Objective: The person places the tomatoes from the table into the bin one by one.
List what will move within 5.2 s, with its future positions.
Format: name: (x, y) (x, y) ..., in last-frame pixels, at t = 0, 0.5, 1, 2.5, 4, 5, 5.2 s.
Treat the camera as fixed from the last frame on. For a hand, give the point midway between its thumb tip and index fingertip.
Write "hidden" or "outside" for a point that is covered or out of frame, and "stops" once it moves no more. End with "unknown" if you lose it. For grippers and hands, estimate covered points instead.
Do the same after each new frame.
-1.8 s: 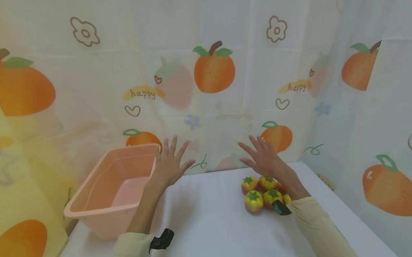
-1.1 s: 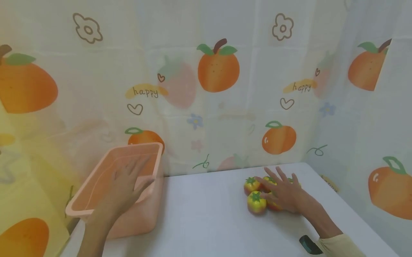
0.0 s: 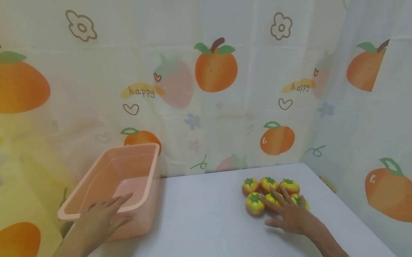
pink plastic bin: (115, 190) (115, 191) (146, 188) (192, 181) stops
left hand: (131, 204) (127, 216) (156, 215) (207, 202) (200, 204) (173, 157) (170, 153)

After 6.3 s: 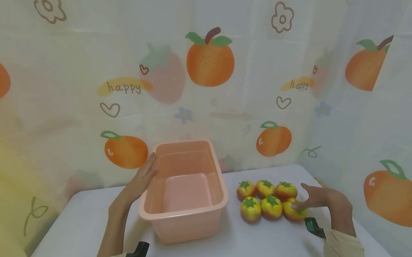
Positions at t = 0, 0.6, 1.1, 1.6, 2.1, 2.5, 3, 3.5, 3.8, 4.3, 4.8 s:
yellow-red tomato: (295, 209) (293, 208) (294, 209) (304, 206) (299, 199) (293, 191) (285, 181) (275, 169) (264, 165) (243, 166) (230, 172)
right hand: (293, 196) (291, 209) (293, 211) (300, 209) (296, 205) (284, 194) (275, 185) (266, 168) (257, 165) (236, 166) (224, 170)

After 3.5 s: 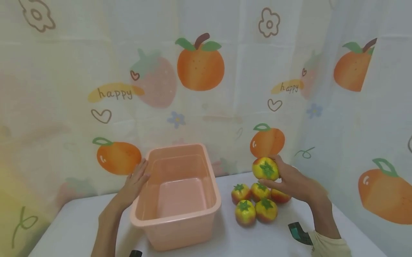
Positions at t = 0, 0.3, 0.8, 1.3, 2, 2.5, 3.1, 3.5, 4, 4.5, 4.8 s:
yellow-red tomato: (266, 170) (254, 165) (233, 167) (220, 173) (172, 189) stops
right hand: (259, 170) (249, 167) (228, 168) (216, 173) (207, 174) (224, 170) (246, 168) (256, 169) (266, 171) (271, 174) (274, 175)

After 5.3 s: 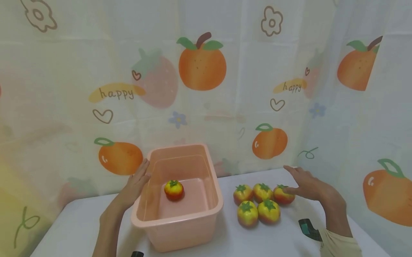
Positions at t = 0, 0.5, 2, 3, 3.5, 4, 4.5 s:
yellow-red tomato: (284, 195) (284, 195) (282, 194) (287, 180) (286, 169) (284, 163) (269, 157)
right hand: (279, 179) (282, 184) (279, 197) (284, 179) (282, 171) (277, 163) (264, 157)

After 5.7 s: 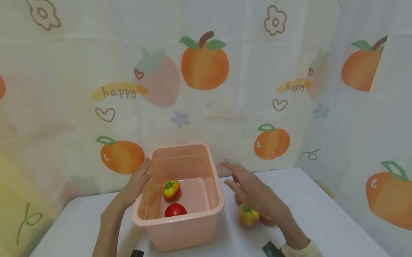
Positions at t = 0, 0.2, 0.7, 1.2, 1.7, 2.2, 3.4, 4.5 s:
yellow-red tomato: (267, 218) (267, 218) (267, 218) (267, 218) (267, 218) (267, 218) (269, 211) (280, 204)
right hand: (219, 174) (225, 172) (235, 174) (244, 179) (261, 189) (271, 203) (264, 210) (277, 200)

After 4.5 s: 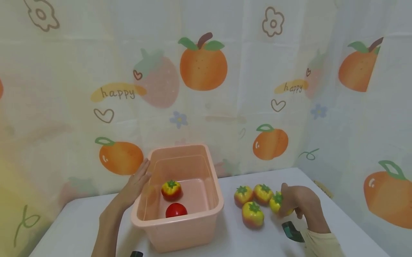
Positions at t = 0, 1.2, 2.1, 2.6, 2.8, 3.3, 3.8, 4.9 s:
yellow-red tomato: (279, 204) (258, 175) (219, 169) (200, 182) (194, 195) stops
right hand: (276, 200) (251, 178) (213, 170) (203, 169) (204, 168) (213, 167) (241, 159) (253, 170)

